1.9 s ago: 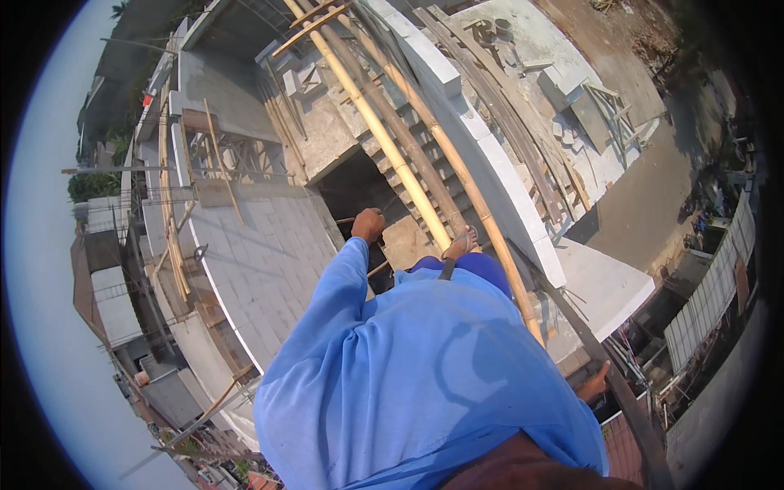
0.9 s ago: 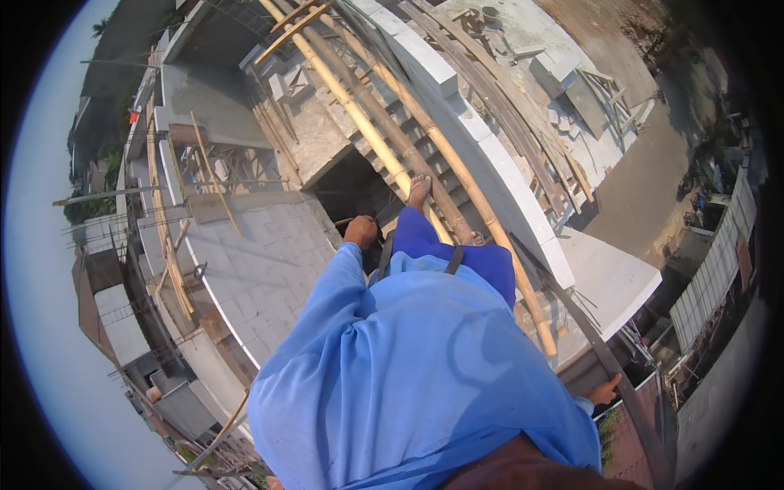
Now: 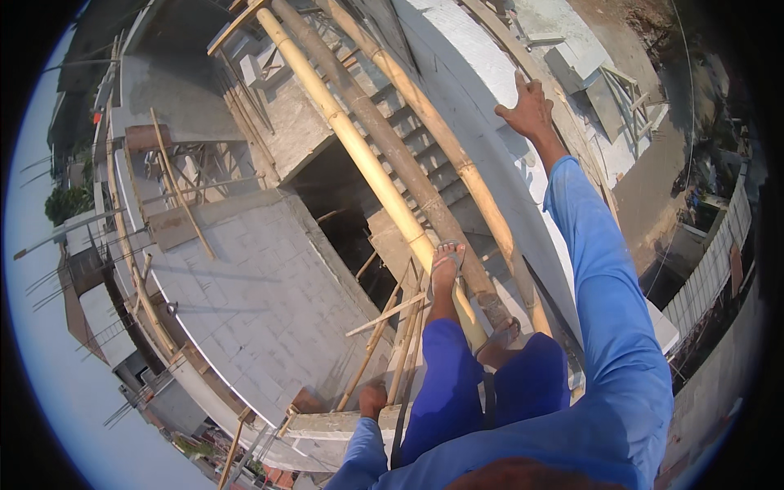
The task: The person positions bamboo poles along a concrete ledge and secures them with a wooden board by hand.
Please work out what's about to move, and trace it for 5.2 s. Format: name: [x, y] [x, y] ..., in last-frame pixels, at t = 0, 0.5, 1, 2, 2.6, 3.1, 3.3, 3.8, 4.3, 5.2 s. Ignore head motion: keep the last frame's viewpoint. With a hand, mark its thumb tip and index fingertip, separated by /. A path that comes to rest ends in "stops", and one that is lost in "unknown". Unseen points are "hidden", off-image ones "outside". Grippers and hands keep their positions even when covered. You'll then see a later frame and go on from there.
thin tie wire: [379, 357] [370, 356] [362, 355] [296, 271] [276, 216] [258, 165] [250, 158] [246, 103] [234, 96] [220, 75]
left hand: [383, 384]/[384, 383] [379, 376]/[383, 378] [356, 355]/[361, 354] [294, 271]/[298, 274] [273, 216]/[276, 222] [254, 167]/[258, 173] [248, 157]/[253, 163] [242, 102]/[248, 107] [231, 95]/[236, 100] [214, 74]/[219, 81]
right hand: [497, 110]/[517, 74] [487, 94]/[497, 63] [488, 101]/[499, 67] [491, 117]/[504, 82] [492, 121]/[508, 88] outside outside outside stops

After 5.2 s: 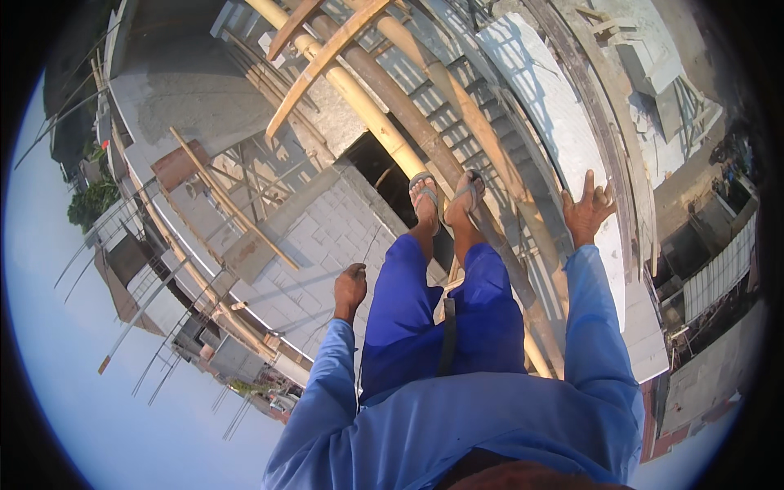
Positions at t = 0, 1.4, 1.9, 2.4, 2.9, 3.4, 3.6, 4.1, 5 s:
long pale wooden board: [323, 59] [323, 59] [338, 40] [343, 32] [351, 57] [382, 100] [386, 104] [377, 112] [371, 116]
thin tie wire: [364, 263] [349, 73] [336, 46] [341, 54] [346, 61] [370, 118] [376, 111] [379, 110] [381, 106]
left hand: [361, 270]/[364, 267] [349, 75]/[347, 80] [337, 52]/[332, 51] [334, 36]/[329, 34] [347, 66]/[340, 61] [363, 122]/[358, 117] [370, 119]/[367, 115] [377, 115]/[373, 113] [380, 112]/[375, 110]
right hand: [566, 192]/[590, 171] [578, 201]/[609, 184] [582, 209]/[619, 195] [585, 207]/[623, 196] [583, 204]/[619, 193] [582, 201]/[619, 189] [582, 203]/[621, 192] [602, 209]/[634, 197] [592, 96]/[604, 76]

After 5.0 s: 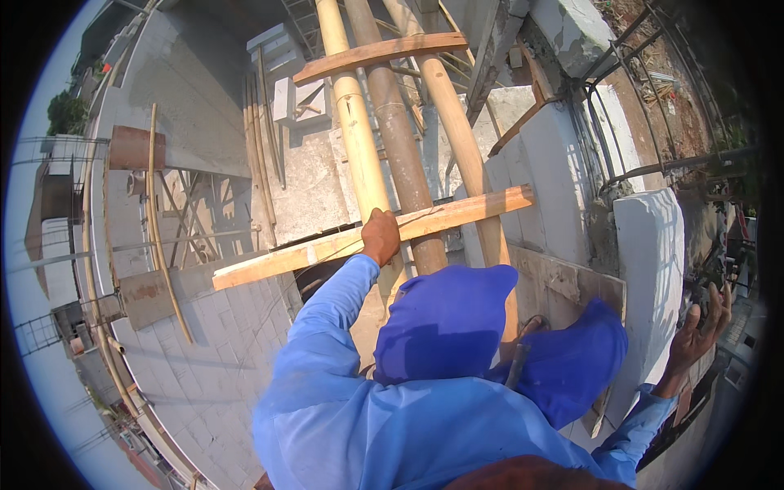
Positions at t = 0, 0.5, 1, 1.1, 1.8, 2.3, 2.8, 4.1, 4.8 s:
long pale wooden board: [383, 233] [387, 230] [400, 227] [399, 227] [400, 227] [404, 226] [402, 227] stops
right hand: [702, 306]/[715, 286] [675, 286]/[686, 262] [670, 284]/[683, 261] [669, 285]/[682, 260] [673, 283]/[683, 260] [670, 283]/[681, 258] [668, 285]/[679, 258] [674, 282]/[686, 256] [675, 279]/[686, 255]

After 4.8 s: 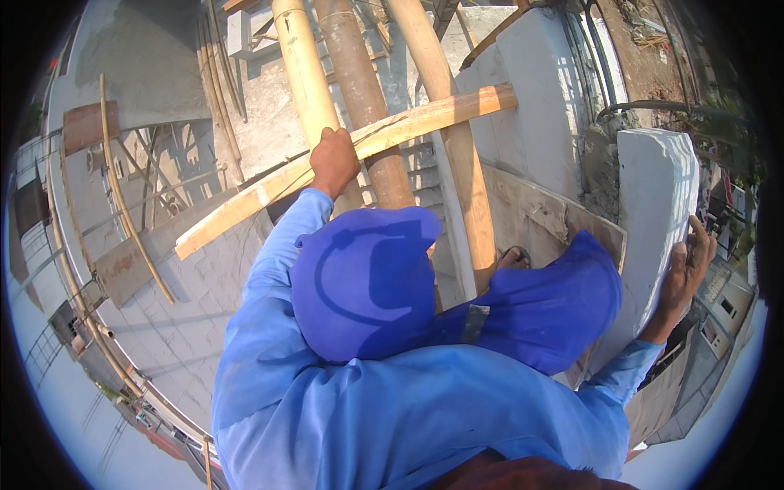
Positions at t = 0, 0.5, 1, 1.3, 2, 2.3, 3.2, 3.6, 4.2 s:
long pale wooden board: [349, 147] [342, 149] [345, 149] [350, 147] [349, 152] [350, 150] [339, 155] stops
thin tie wire: [354, 142] [353, 142] [352, 142] [353, 144] [348, 149] [350, 149] [356, 147] [343, 153] outside
left hand: [346, 155]/[340, 145] [347, 153]/[341, 144] [346, 150]/[340, 143] [346, 151]/[340, 143] [343, 153]/[337, 147] [342, 153]/[337, 146] [349, 150]/[344, 143] [337, 158]/[330, 151] outside/[272, 2]
right hand: [681, 242]/[694, 217] [682, 239]/[693, 216] [681, 240]/[693, 216] [681, 244]/[693, 219] [682, 241]/[694, 218] [681, 240]/[693, 219] [430, 94]/[423, 80] [378, 136]/[391, 105] [392, 172]/[376, 117]

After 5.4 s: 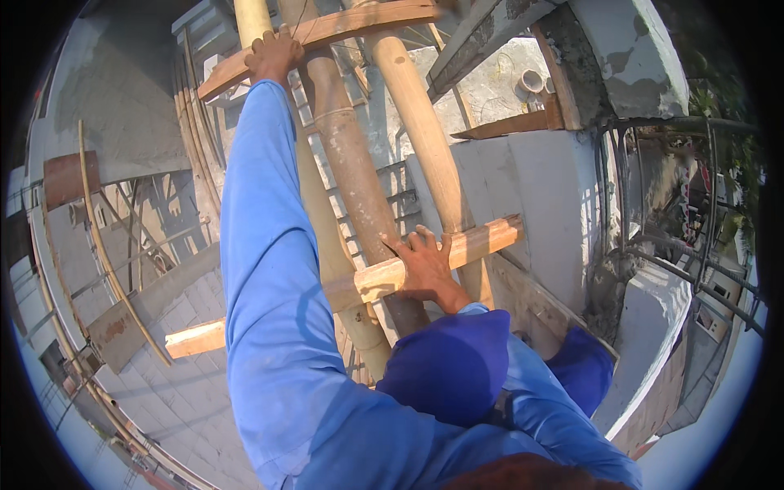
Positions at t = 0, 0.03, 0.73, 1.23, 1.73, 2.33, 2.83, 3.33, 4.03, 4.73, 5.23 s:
long pale wooden board: [364, 284] [365, 283] [354, 283] [343, 278] [354, 281] [356, 295] [352, 297] [342, 296] [350, 293] [356, 294] [349, 291]
short reddish wooden board: [316, 33] [324, 34] [380, 218] [340, 337] [366, 327] [414, 306] [377, 304] [379, 286] [414, 296] [423, 281] [423, 281]
thin tie wire: [294, 33] [299, 31] [312, 137] [289, 235] [294, 246] [297, 241] [284, 230] [331, 200] [340, 223] [373, 270] [345, 312]
left hand: [292, 43]/[282, 33] [294, 45]/[284, 38] [322, 147]/[310, 147] [294, 247]/[287, 237] [298, 260]/[292, 250] [309, 250]/[302, 245] [291, 242]/[282, 236] [337, 212]/[328, 203] [350, 238]/[331, 232] [377, 282]/[361, 275] [330, 333]/[327, 322]
right hand: [398, 291]/[388, 237] [398, 291]/[388, 238] [406, 288]/[389, 235] [407, 282]/[396, 242] [409, 276]/[391, 252] [394, 292]/[375, 276] [394, 281]/[384, 266] [399, 279]/[403, 248] [403, 272]/[406, 245] [404, 245]/[406, 241] [406, 238]/[408, 233]

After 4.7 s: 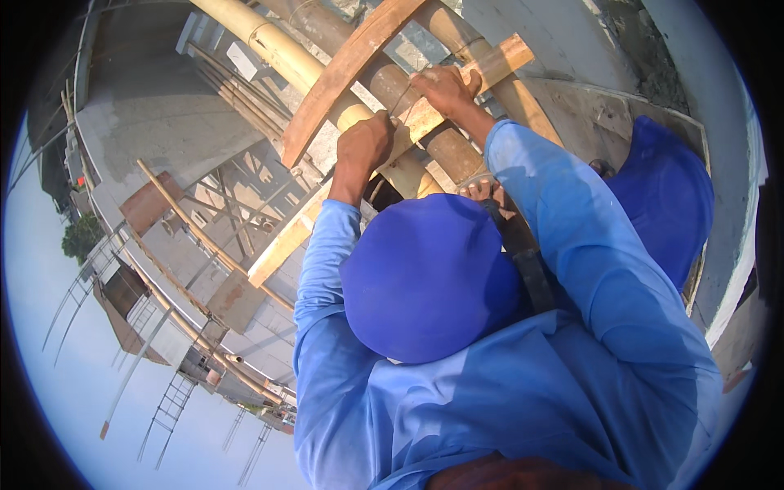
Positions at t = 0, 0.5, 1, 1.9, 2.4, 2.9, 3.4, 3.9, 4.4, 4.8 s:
short reddish wooden board: [343, 69] [343, 69] [343, 69] [343, 69] [343, 69] [343, 69] [351, 55] [252, 146] [280, 171] [335, 128]
thin tie wire: [390, 115] [362, 158] [276, 184] [379, 109] [362, 144] [338, 140] [384, 109] hidden hidden hidden
left hand: [396, 124]/[382, 126] [349, 181]/[349, 175] [273, 196]/[273, 181] [364, 123]/[372, 110] [346, 145]/[345, 147] [299, 161]/[298, 159] [343, 92]/[324, 83] [262, 193]/[245, 189] [286, 179]/[277, 177] [334, 141]/[324, 133]
right hand: [409, 81]/[420, 82] [416, 77]/[425, 77] [418, 81]/[417, 82] [419, 77]/[414, 75] [413, 87]/[417, 85] [415, 84]/[416, 82] [430, 106]/[419, 92] [433, 103]/[422, 91] [431, 86]/[421, 80] [425, 85]/[427, 72]

